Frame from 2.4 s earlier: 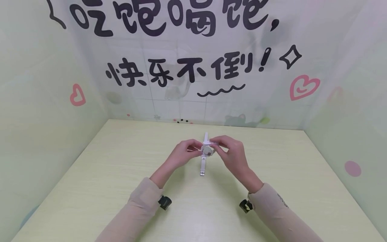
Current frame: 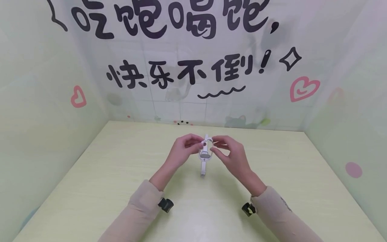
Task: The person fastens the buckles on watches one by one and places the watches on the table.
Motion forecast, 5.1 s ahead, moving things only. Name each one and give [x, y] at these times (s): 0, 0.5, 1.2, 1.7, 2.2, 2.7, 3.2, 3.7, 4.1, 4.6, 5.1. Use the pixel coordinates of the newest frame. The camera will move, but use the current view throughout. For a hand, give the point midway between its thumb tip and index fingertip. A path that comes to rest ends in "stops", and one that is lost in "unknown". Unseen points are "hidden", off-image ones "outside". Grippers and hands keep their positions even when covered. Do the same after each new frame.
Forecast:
white strap wristwatch: [206, 148] [206, 146] [211, 146] [213, 145] [214, 142] [218, 142] [221, 148] [222, 154] [223, 159] stops
left hand: [198, 142] [197, 140] [200, 144] [202, 145] [204, 143] [208, 142] [211, 148] [212, 155] [213, 159] [213, 160] [208, 156]
right hand: [206, 144] [205, 147] [209, 144] [211, 143] [213, 142] [215, 140] [218, 145] [219, 151] [219, 156] [219, 158] [220, 153]

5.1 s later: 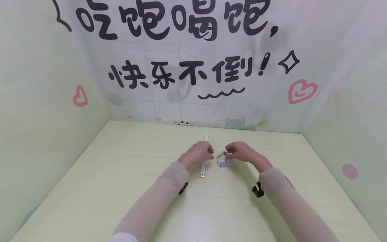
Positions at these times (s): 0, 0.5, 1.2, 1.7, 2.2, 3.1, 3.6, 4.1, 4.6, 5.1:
white strap wristwatch: [204, 162] [204, 162] [204, 162] [206, 155] [205, 155] [205, 154] [205, 154] [206, 153] [206, 152] [203, 150]
left hand: [208, 156] [199, 154] [196, 163] [197, 164] [197, 164] [195, 163] [194, 165] [194, 163] [192, 161] [188, 157]
right hand: [220, 153] [213, 147] [204, 143] [202, 144] [202, 143] [204, 141] [205, 141] [206, 140] [206, 139] [204, 137]

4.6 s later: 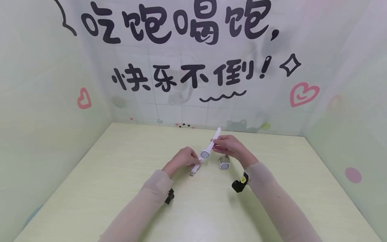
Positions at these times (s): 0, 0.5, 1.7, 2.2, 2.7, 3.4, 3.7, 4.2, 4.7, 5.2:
left hand: [194, 163] [189, 159] [191, 154] [190, 148] [187, 146] [187, 143] [187, 142] stops

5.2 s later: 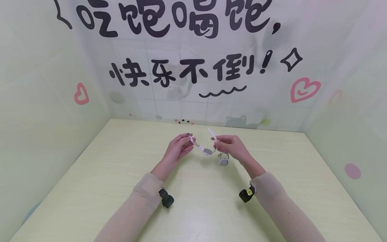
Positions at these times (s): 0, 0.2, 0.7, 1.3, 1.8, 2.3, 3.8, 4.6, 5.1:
left hand: [186, 136] [186, 136] [187, 136] [189, 136] [190, 137] [191, 137] [197, 140] [199, 140] [202, 138]

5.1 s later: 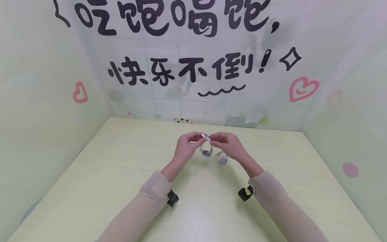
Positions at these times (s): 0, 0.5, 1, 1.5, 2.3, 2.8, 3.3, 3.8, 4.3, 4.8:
white strap wristwatch: [206, 151] [205, 151] [202, 153] [200, 153] [200, 152] [201, 151] [201, 148] [199, 148] [199, 148] [205, 141]

